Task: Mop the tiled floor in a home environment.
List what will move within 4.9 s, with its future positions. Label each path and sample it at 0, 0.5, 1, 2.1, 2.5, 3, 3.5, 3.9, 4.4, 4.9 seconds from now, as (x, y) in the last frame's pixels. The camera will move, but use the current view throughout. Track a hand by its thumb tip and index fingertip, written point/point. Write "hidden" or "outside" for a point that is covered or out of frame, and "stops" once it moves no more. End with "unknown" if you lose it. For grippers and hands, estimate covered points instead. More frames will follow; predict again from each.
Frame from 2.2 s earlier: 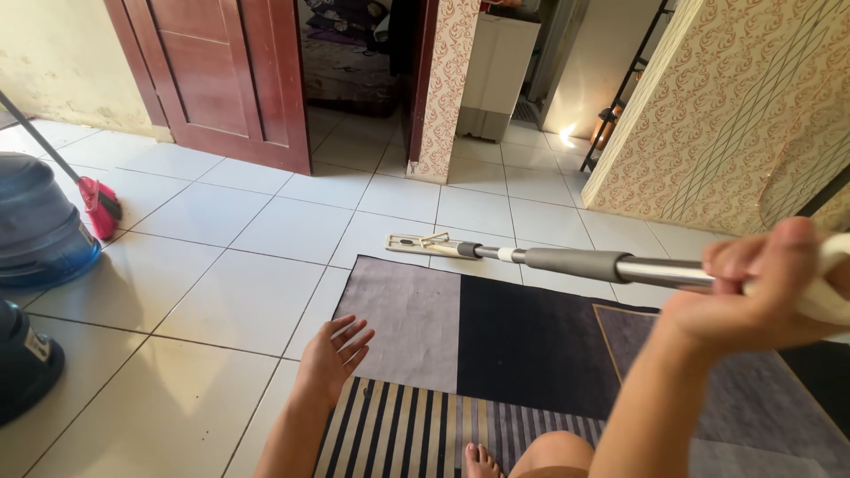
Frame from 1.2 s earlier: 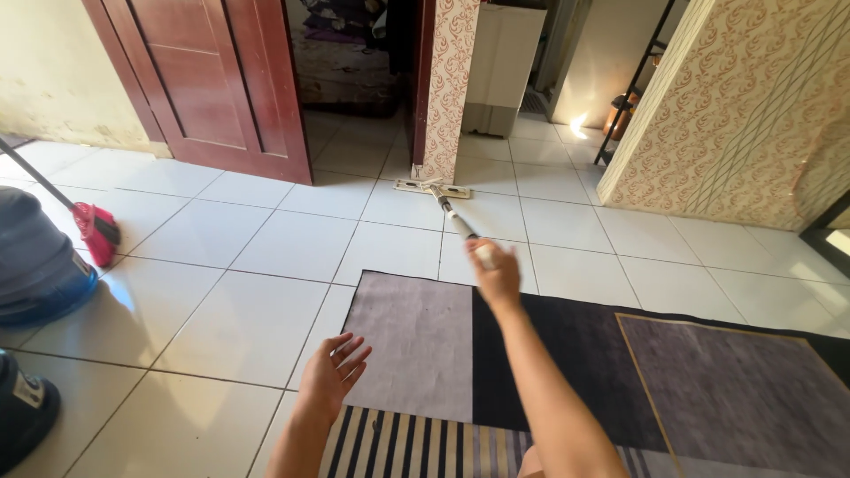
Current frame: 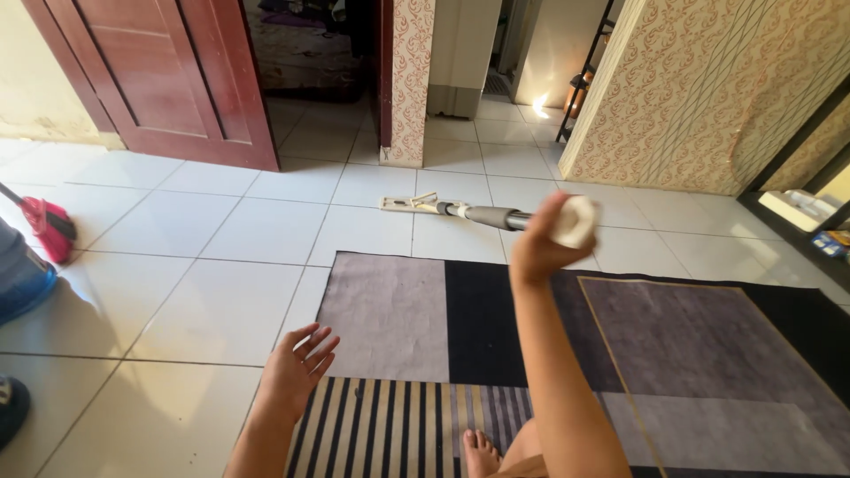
flat mop with metal handle: (464, 211) (420, 193) (419, 193) (421, 213) (421, 199) (455, 212) (482, 234) (447, 195) (433, 209) (406, 327)
left hand: (300, 332)/(317, 325) (305, 326)/(303, 298) (303, 306)/(312, 306) (280, 321)/(295, 320) (271, 309)/(288, 306) (290, 305)/(305, 303) (305, 327)/(318, 325) (270, 327)/(285, 324) (276, 331)/(289, 328) (360, 326)/(407, 346)
right hand: (563, 192)/(560, 205) (413, 234)/(422, 240) (427, 208)/(441, 222) (401, 261)/(416, 266) (395, 253)/(413, 256) (488, 218)/(498, 237) (454, 262)/(476, 285) (416, 226)/(428, 235) (394, 266)/(412, 270) (340, 432)/(331, 393)

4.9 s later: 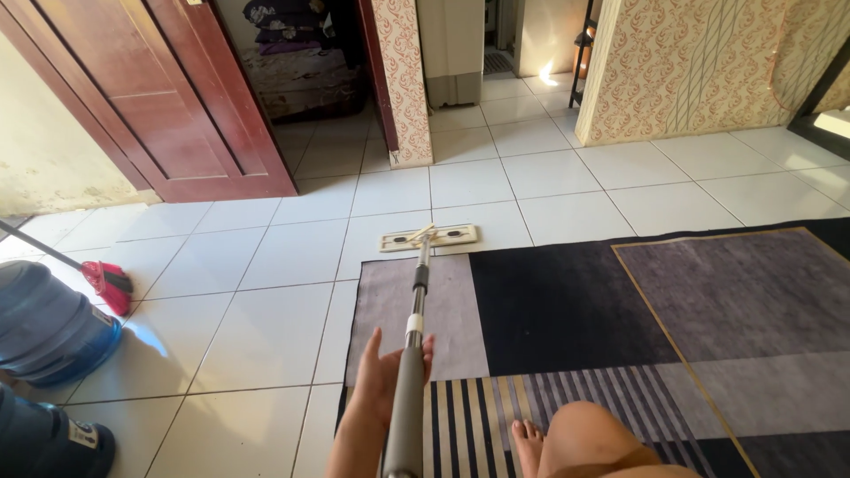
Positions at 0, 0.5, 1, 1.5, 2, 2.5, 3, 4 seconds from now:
flat mop with metal handle: (416, 323) (360, 259) (349, 212) (330, 298) (275, 364) (212, 425) (212, 391) (391, 279)
left hand: (378, 326)/(429, 338) (339, 304)/(350, 295) (313, 321)/(324, 311) (351, 295)/(367, 299) (337, 329)/(335, 343) (291, 353)/(295, 362) (272, 344)/(290, 340) (322, 309)/(329, 317)
right hand: (364, 437)/(350, 399) (374, 408)/(376, 392) (373, 276)/(381, 272) outside/(349, 475) outside (519, 476)/(444, 435) (401, 426)/(362, 393) (487, 194)/(489, 201)

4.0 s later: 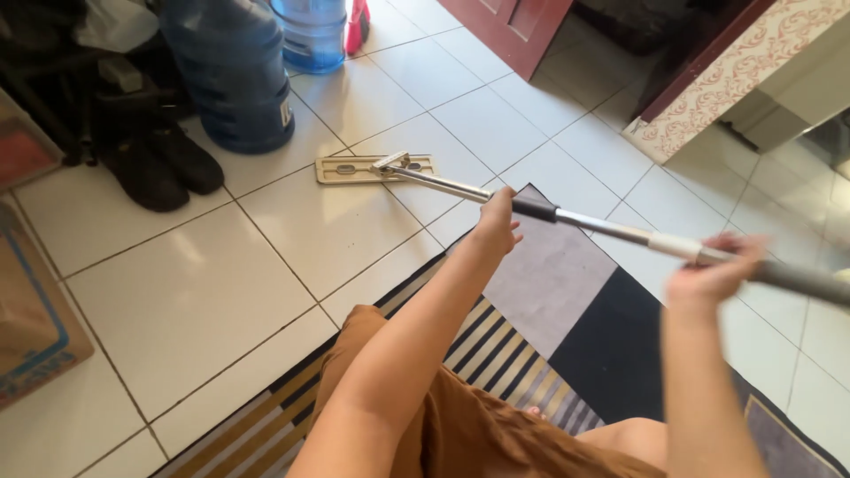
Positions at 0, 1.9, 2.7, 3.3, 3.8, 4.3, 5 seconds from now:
flat mop with metal handle: (584, 222) (545, 234) (519, 243) (456, 257) (475, 242) (646, 271) (538, 200)
left hand: (513, 189)/(503, 199) (463, 184)/(440, 211) (445, 191)/(422, 212) (386, 150)/(377, 148) (378, 179)/(370, 186) (586, 248)/(592, 257) (548, 187)/(554, 195)
right hand: (764, 242)/(753, 250) (725, 213)/(705, 236) (713, 219)/(691, 243) (584, 246)/(568, 280) (615, 214)/(602, 241) unknown

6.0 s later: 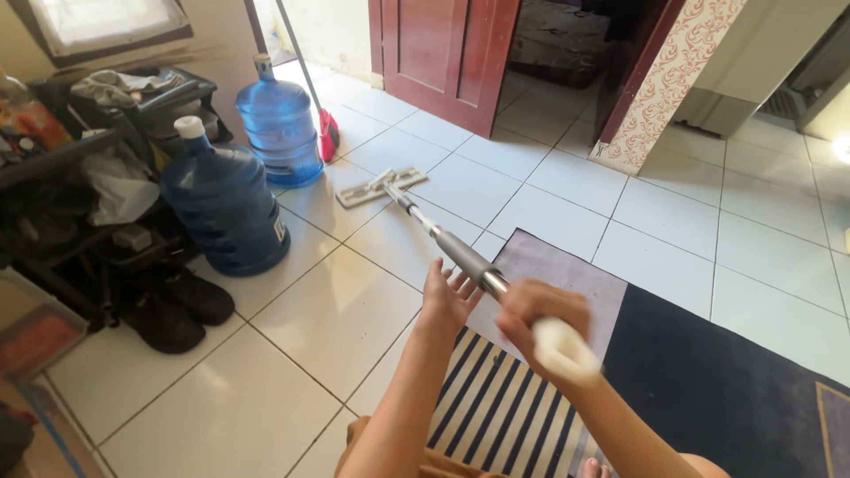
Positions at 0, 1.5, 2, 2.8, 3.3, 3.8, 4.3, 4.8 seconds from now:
flat mop with metal handle: (430, 227) (459, 253) (522, 260) (609, 223) (548, 222) (556, 244) (524, 225) (544, 259)
left hand: (439, 260)/(457, 267) (453, 262)/(463, 274) (513, 255)/(528, 269) (525, 258)/(543, 260) (488, 260)/(506, 255) (478, 259)/(494, 253) (473, 271)/(487, 265) (480, 277)/(490, 273)
right hand: (499, 317)/(515, 329) outside (557, 419)/(607, 444) (648, 264)/(646, 289) (547, 290)/(556, 293) (524, 319)/(551, 335) (505, 295)/(520, 300) (550, 338)/(567, 358)

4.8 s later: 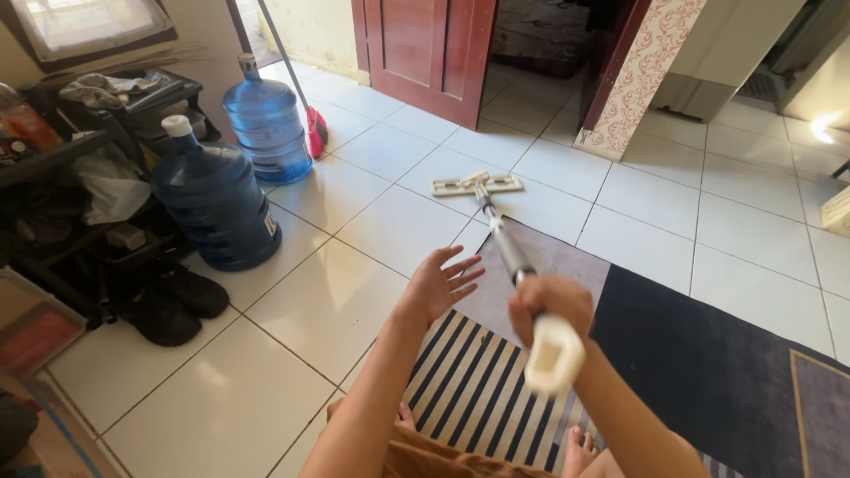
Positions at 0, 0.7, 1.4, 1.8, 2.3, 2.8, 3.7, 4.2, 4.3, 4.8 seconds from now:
flat mop with metal handle: (497, 224) (487, 230) (505, 161) (488, 174) (492, 226) (562, 266) (581, 199) (571, 182) (568, 173) (570, 166)
left hand: (450, 252)/(461, 249) (454, 260)/(468, 260) (438, 239)/(451, 238) (462, 241)/(472, 242) (482, 250)/(490, 264) (543, 282)/(553, 299) (474, 261)/(488, 261) (468, 250)/(479, 251) (464, 247)/(475, 249) (460, 234)/(470, 236)
right hand: (505, 297)/(522, 314) (471, 350)/(511, 367) (532, 202)/(545, 222) (483, 258)/(500, 249) (448, 372)/(471, 372) (485, 422)/(525, 442) (553, 253)/(575, 256) (543, 236)/(557, 246) (542, 224)/(554, 232) (554, 224)/(562, 224)

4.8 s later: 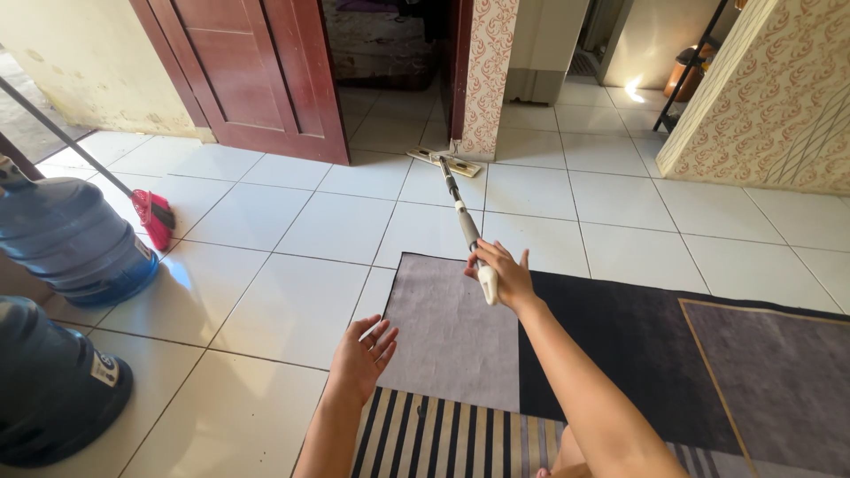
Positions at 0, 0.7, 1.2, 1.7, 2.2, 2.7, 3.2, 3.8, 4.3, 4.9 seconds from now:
flat mop with metal handle: (460, 206) (510, 271) (486, 362) (483, 295) (479, 229) (471, 208) (489, 219) (598, 297) (504, 227) (504, 225)
left hand: (363, 323)/(377, 317) (415, 339)/(424, 335) (468, 390)/(479, 394) (381, 394)/(406, 387) (372, 355)/(392, 347) (373, 331)/(389, 328) (393, 346)/(410, 342) (408, 352)/(423, 345) (403, 345)/(417, 341) (399, 347)/(413, 340)
right hand: (462, 272)/(470, 269) (575, 352)/(574, 352) outside (432, 400)/(458, 398) (473, 308)/(490, 303) (468, 275)/(482, 278) (499, 284)/(504, 275) outside (514, 294)/(515, 282) (509, 288)/(512, 287)

